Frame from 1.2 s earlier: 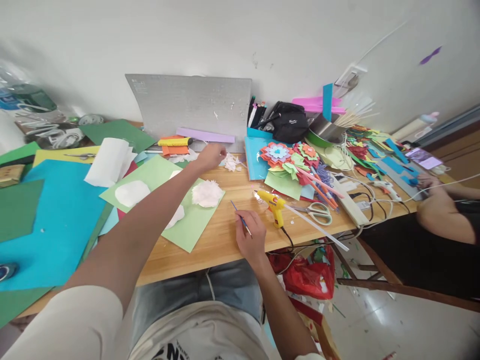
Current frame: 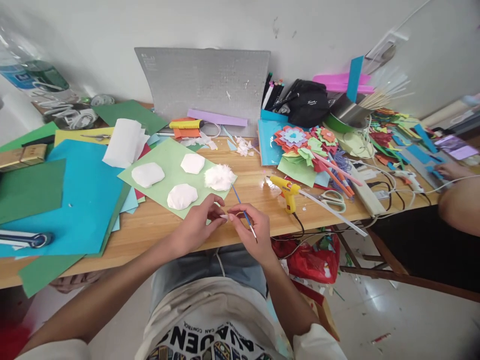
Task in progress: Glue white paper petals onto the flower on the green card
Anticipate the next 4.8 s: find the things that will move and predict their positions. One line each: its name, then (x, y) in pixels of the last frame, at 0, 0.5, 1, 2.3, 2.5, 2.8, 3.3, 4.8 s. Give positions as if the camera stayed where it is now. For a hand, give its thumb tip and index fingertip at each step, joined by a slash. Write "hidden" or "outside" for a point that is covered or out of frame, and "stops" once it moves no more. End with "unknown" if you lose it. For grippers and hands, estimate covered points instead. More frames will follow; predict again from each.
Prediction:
thin blue paintbrush: (245, 214) (246, 213) (253, 206) (233, 195) (232, 193) (226, 182) (217, 179) (343, 239)
left hand: (226, 218)/(223, 209) (228, 217)/(228, 216) (217, 186)/(217, 188) (211, 183)/(207, 186) (209, 184)/(206, 187) (212, 211)/(209, 208) (216, 226)/(216, 214) (234, 238)/(236, 246)
right hand: (232, 217)/(230, 213) (233, 213)/(233, 213) (247, 201)/(240, 198) (228, 194)/(223, 194) (226, 190)/(223, 192) (218, 180)/(217, 186) (209, 179)/(212, 187) (335, 230)/(317, 238)

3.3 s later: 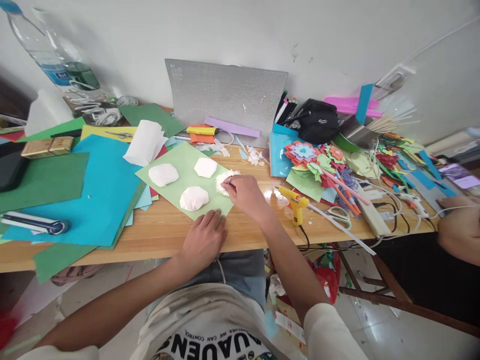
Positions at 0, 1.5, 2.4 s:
thin blue paintbrush: (231, 184) (357, 253) (315, 262)
left hand: (225, 230)/(225, 218) (245, 243)/(245, 251) (262, 259)/(266, 261)
right hand: (223, 184)/(224, 191) (349, 244)/(331, 250) unknown

